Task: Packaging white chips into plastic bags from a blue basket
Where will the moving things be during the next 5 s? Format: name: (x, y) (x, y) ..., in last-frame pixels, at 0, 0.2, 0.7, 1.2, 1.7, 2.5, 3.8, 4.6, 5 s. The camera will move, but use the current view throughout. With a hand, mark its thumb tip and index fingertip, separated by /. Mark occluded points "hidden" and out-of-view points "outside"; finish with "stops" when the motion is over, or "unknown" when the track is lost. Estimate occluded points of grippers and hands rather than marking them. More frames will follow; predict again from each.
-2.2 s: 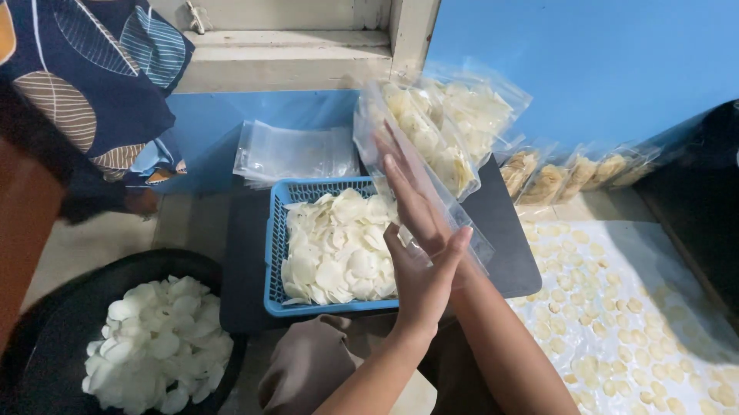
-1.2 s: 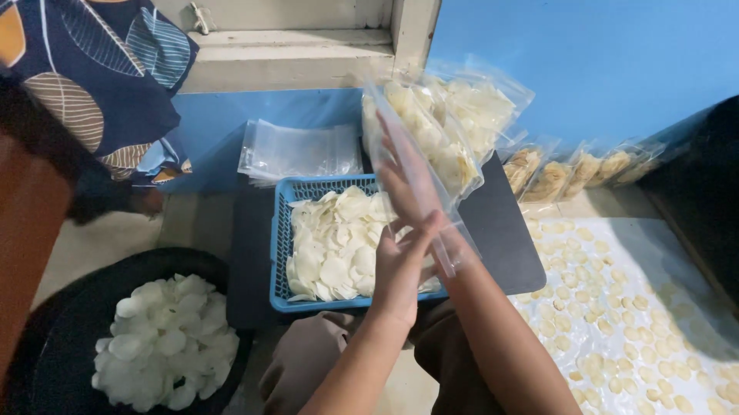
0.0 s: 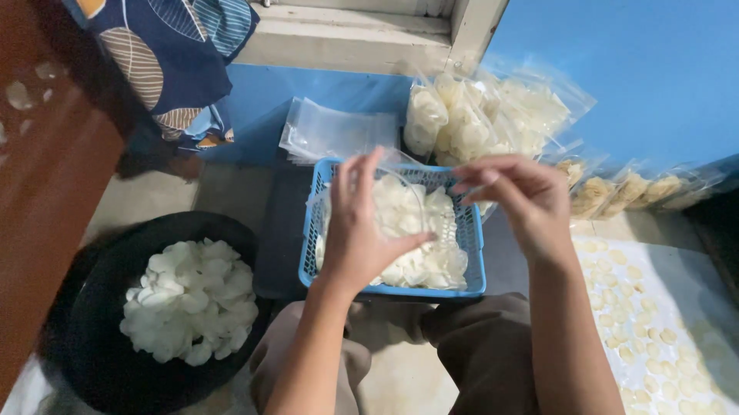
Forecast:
clear plastic zip bag: (387, 202) (367, 181) (373, 180) (389, 198) (403, 200) (384, 199) (403, 223) (378, 195) (405, 246)
round white chip: hidden hidden hidden (429, 178) (419, 186) hidden hidden (339, 211) (344, 257)
round white chip: hidden hidden hidden hidden hidden hidden hidden (384, 212) (395, 270)
left hand: (436, 237)/(383, 149) (411, 208)/(330, 140) (421, 215)/(325, 137) (428, 235)/(380, 164) (438, 240)/(381, 179) (418, 227)/(360, 178) (390, 198)/(381, 202) (304, 205)/(292, 197) (305, 244)/(326, 229)
right hand: (484, 176)/(476, 169) (458, 161)/(451, 157) (425, 223)/(433, 220) (441, 184)/(435, 171) (431, 181)/(431, 164) (414, 227)/(413, 221) (414, 173)/(403, 177) (481, 180)/(484, 185) (486, 261)/(508, 227)

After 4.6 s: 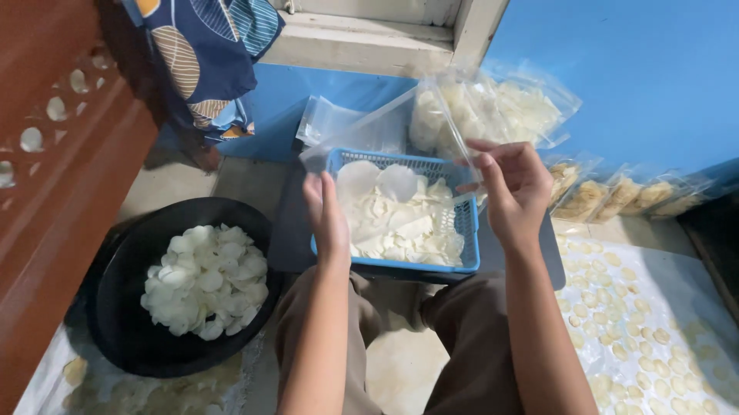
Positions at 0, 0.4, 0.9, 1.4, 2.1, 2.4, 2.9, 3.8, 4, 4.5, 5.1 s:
clear plastic zip bag: (393, 167) (415, 208) (422, 199) (431, 178) (436, 131) (435, 169) (429, 167) (406, 154) (408, 156) (405, 159) (446, 183)
round white chip: (358, 180) (361, 216) (364, 203) (380, 173) hidden hidden hidden hidden hidden hidden hidden
round white chip: (397, 182) (405, 229) (397, 222) (401, 184) (393, 133) hidden hidden hidden hidden hidden hidden
left hand: (328, 175)/(315, 172) (326, 209)/(344, 199) (352, 206)/(347, 196) (368, 176)/(370, 169) (369, 128)/(345, 128) (469, 214)/(433, 111) (446, 225)/(407, 120) (429, 187)/(369, 119) (430, 195)/(370, 119) (428, 199)/(367, 112) (455, 230)/(423, 137)
right hand: (483, 152)/(485, 158) (484, 214)/(503, 183) (460, 200)/(450, 160) (460, 182)/(449, 162) (468, 119)/(467, 113) (443, 157)/(440, 143) (431, 161)/(428, 146) (492, 139)/(508, 129) (408, 225)/(428, 224) (438, 221)/(446, 223) (467, 171)/(465, 150)

